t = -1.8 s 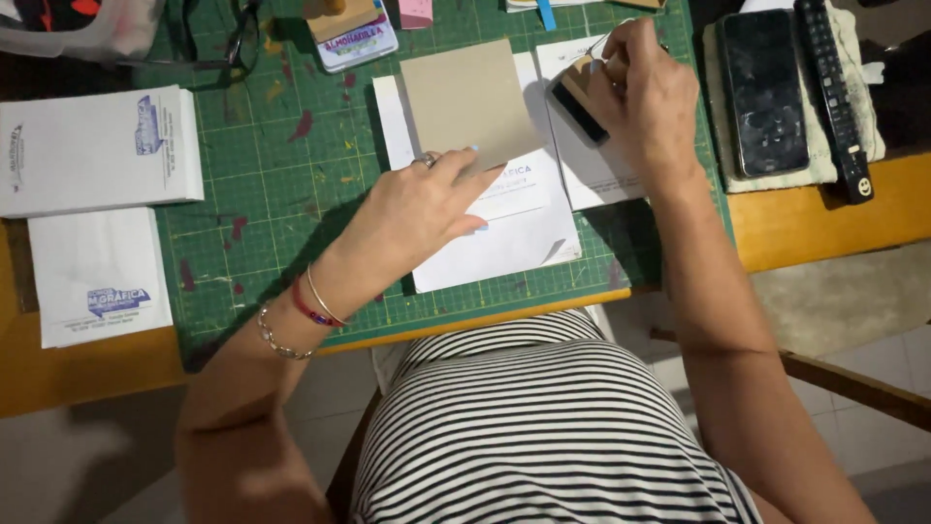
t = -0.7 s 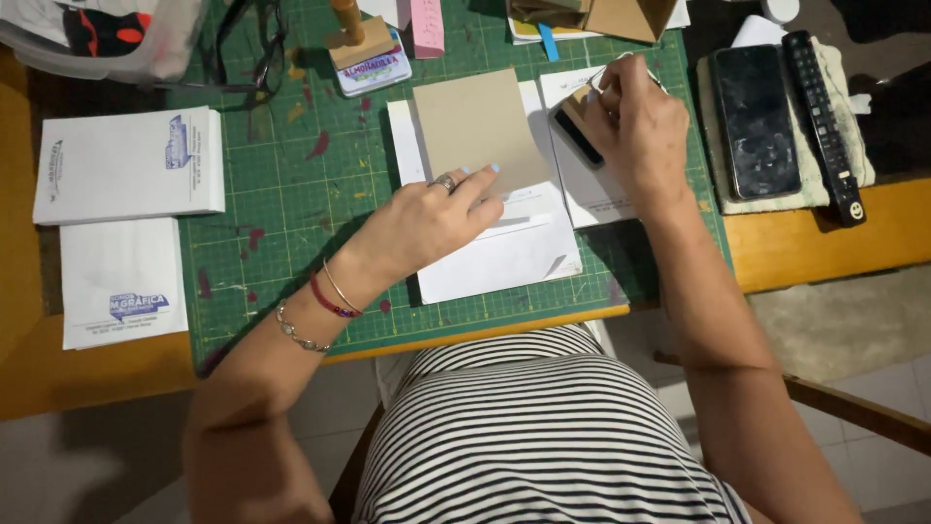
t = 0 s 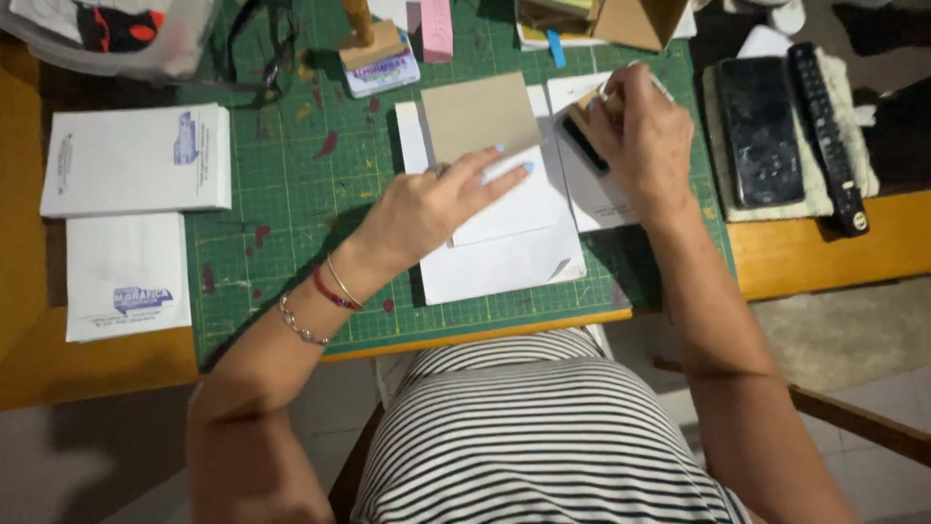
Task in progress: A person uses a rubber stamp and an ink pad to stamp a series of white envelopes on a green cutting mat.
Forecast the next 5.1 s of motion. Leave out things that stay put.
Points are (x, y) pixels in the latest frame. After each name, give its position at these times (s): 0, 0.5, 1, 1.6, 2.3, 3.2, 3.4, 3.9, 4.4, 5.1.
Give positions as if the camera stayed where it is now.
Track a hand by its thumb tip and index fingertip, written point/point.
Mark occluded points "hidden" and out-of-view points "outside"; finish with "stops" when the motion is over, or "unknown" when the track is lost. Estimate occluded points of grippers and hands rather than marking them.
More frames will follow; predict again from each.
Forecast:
wooden rubber stamp: (596, 119) (526, 186) (504, 201) (543, 179) (600, 117) (597, 121) (597, 120) (593, 121) (515, 198) (506, 194)
left hand: (482, 180)/(523, 166) (452, 161)/(489, 133) (454, 162)/(491, 135) (455, 165)/(493, 138) (452, 173)/(505, 158) (491, 236)/(511, 174) (482, 206)/(491, 196) (473, 174)/(492, 163) (441, 160)/(491, 129) (445, 165)/(494, 138)
right hand: (600, 99)/(619, 94) (531, 184)/(539, 165) (508, 194)/(515, 184) (554, 167)/(561, 151) (617, 99)/(626, 95) (612, 106)/(619, 96) (614, 105)/(620, 97) (606, 102)/(620, 91) (505, 193)/(527, 185) (503, 186)/(515, 179)

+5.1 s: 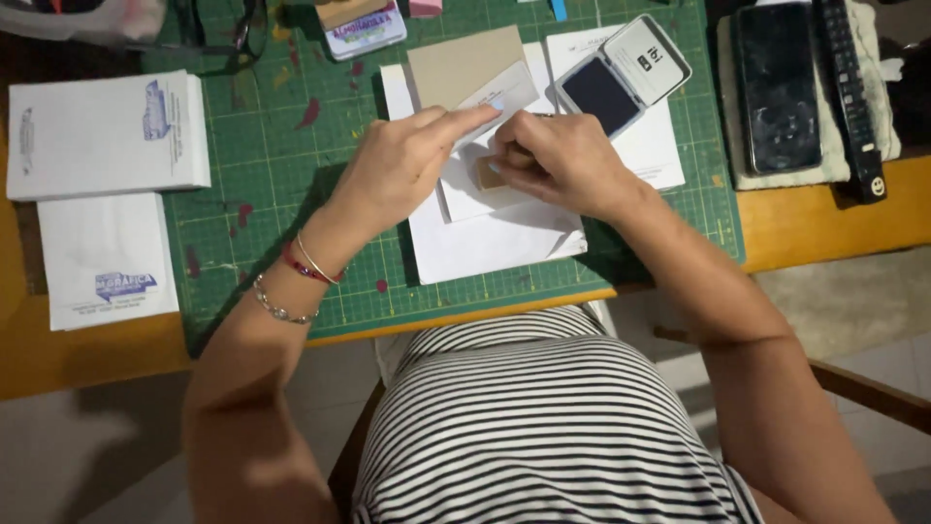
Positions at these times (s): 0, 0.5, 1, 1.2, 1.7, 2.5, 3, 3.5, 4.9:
wooden rubber stamp: (503, 166) (610, 80) (617, 83) stops
left hand: (437, 135)/(490, 104) (436, 142)/(490, 112) (476, 187)/(476, 160) (453, 161)/(464, 155) (465, 188)/(472, 156) (457, 190)/(468, 163) (459, 180)/(479, 167) (474, 188)/(488, 161) (456, 180)/(463, 165)
right hand: (500, 157)/(513, 149) (617, 44)/(634, 44) (493, 197)/(479, 190) (426, 224)/(403, 217) (417, 231)/(394, 222) (419, 219)/(408, 212) (416, 235)/(388, 225) (418, 230)/(399, 223) (414, 237)/(390, 228)

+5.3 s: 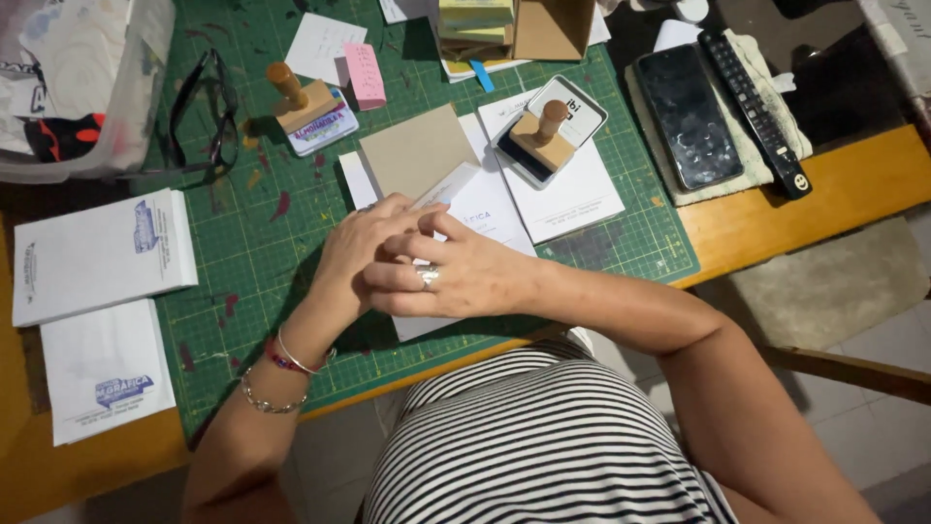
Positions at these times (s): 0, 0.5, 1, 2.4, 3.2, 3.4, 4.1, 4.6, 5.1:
wooden rubber stamp: (543, 135) (543, 135) (543, 135) (537, 139) (529, 139) (529, 139) (534, 135) (532, 135) (487, 197)
left hand: (426, 241)/(438, 220) (420, 233)/(419, 231) (416, 241)/(420, 230) (405, 213)/(453, 208) (450, 269)/(457, 214) (450, 254)/(454, 210) (446, 233)/(419, 226) (407, 206)/(450, 191) (389, 199)/(420, 170)
right hand: (384, 294)/(366, 293) (375, 288)/(361, 286) (379, 292)/(367, 285) (526, 109)/(550, 109) (516, 119)/(535, 105) (518, 118)/(537, 104) (526, 109)/(545, 101) (527, 111)/(545, 104) (500, 189)/(501, 167)

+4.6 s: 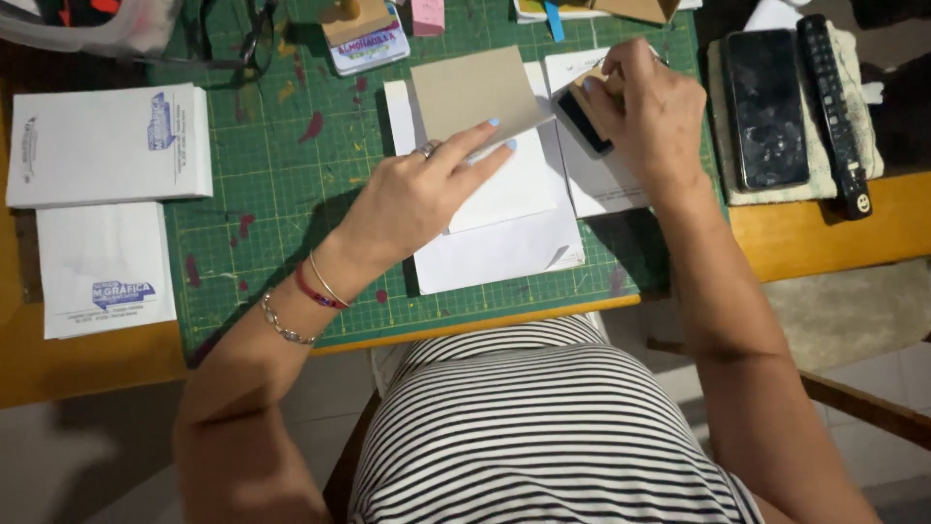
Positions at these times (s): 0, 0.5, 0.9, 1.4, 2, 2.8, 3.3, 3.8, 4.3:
wooden rubber stamp: (596, 102) (537, 161) (497, 181) (501, 178) (596, 98) stops
left hand: (455, 156)/(504, 147) (434, 145)/(474, 119) (439, 146)/(480, 121) (442, 146)/(484, 120) (457, 174)/(500, 167) (490, 223)/(508, 171) (488, 188)/(472, 195) (476, 177)/(466, 191) (477, 159)/(481, 177)
right hand: (595, 74)/(619, 69) (552, 155)/(560, 130) (504, 178)/(509, 159) (504, 183)/(502, 155) (603, 73)/(620, 69) (605, 73)/(622, 67) (594, 75)/(614, 76) (595, 76)/(615, 75) (597, 76)/(620, 69)

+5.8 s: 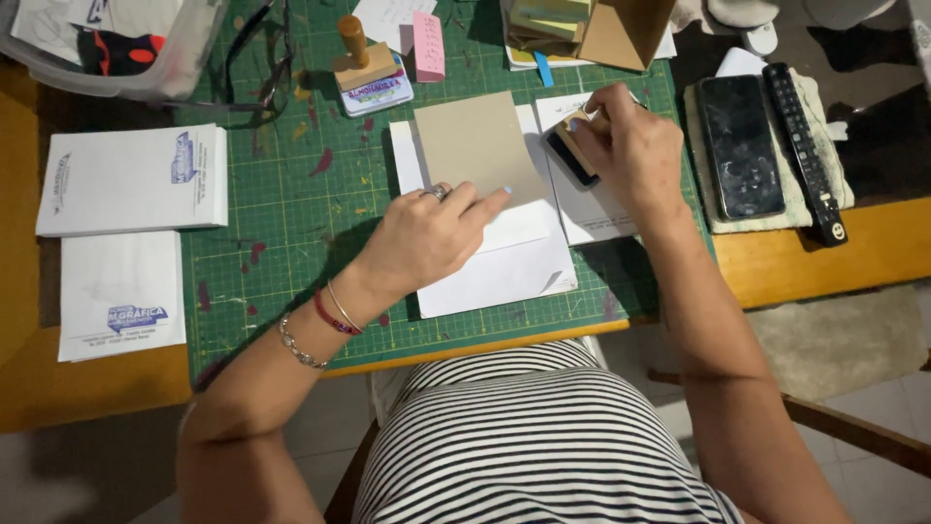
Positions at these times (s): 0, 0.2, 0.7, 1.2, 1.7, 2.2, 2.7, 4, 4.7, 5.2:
wooden rubber stamp: (586, 141) (587, 138) (592, 135) (588, 137) (580, 141) (506, 211) (497, 207) (586, 141) (592, 137) (592, 137)
left hand: (471, 211)/(505, 196) (473, 216)/(491, 210) (479, 204)/(493, 207) (452, 192)/(502, 178) (450, 184)/(493, 170) (446, 181)/(484, 163) (452, 183)/(489, 165) (496, 261)/(505, 203) (480, 214)/(466, 231) (490, 230)/(492, 234)
right hand: (579, 119)/(600, 109) (578, 119)/(589, 105) (606, 110)/(598, 79) (587, 109)/(606, 109) (584, 117)/(600, 110) (516, 211)/(515, 189) (494, 211)/(503, 188) (586, 118)/(601, 104) (577, 113)/(607, 85) (576, 116)/(594, 91)

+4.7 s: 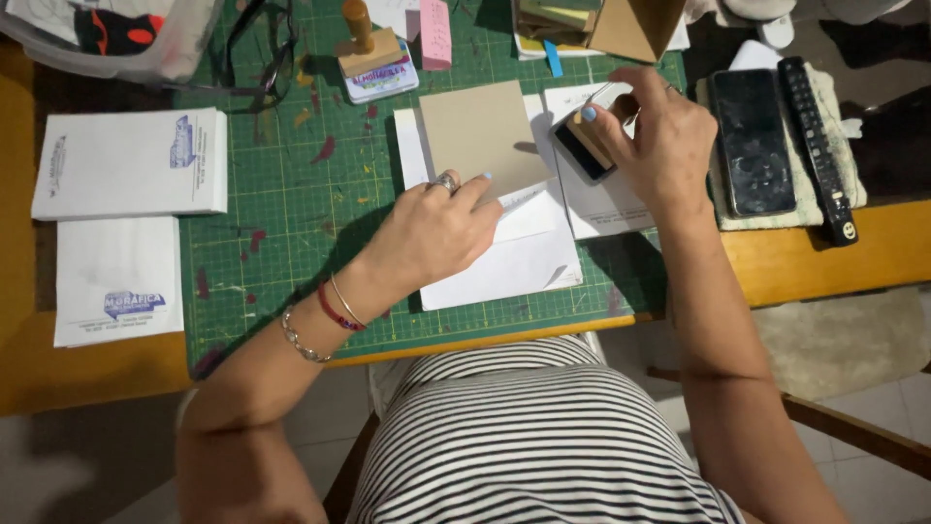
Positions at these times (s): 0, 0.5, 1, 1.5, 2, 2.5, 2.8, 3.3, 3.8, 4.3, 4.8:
left hand: (486, 207)/(471, 224) (496, 224)/(498, 228) (482, 213)/(552, 206) (474, 207)/(521, 200) (477, 202)/(494, 207) (484, 204)/(505, 192) (481, 202)/(506, 189) (480, 204)/(506, 191) (479, 203)/(503, 191) (492, 209)/(505, 197) (497, 217)/(507, 194)
right hand: (588, 106)/(619, 78) (587, 109)/(606, 83) (587, 107)/(607, 79) (637, 84)/(646, 44) (794, 48)/outside (767, 63)/outside (795, 56)/(785, 8) (757, 53)/outside (596, 101)/(612, 57) (599, 101)/(621, 94) (586, 113)/(610, 98)

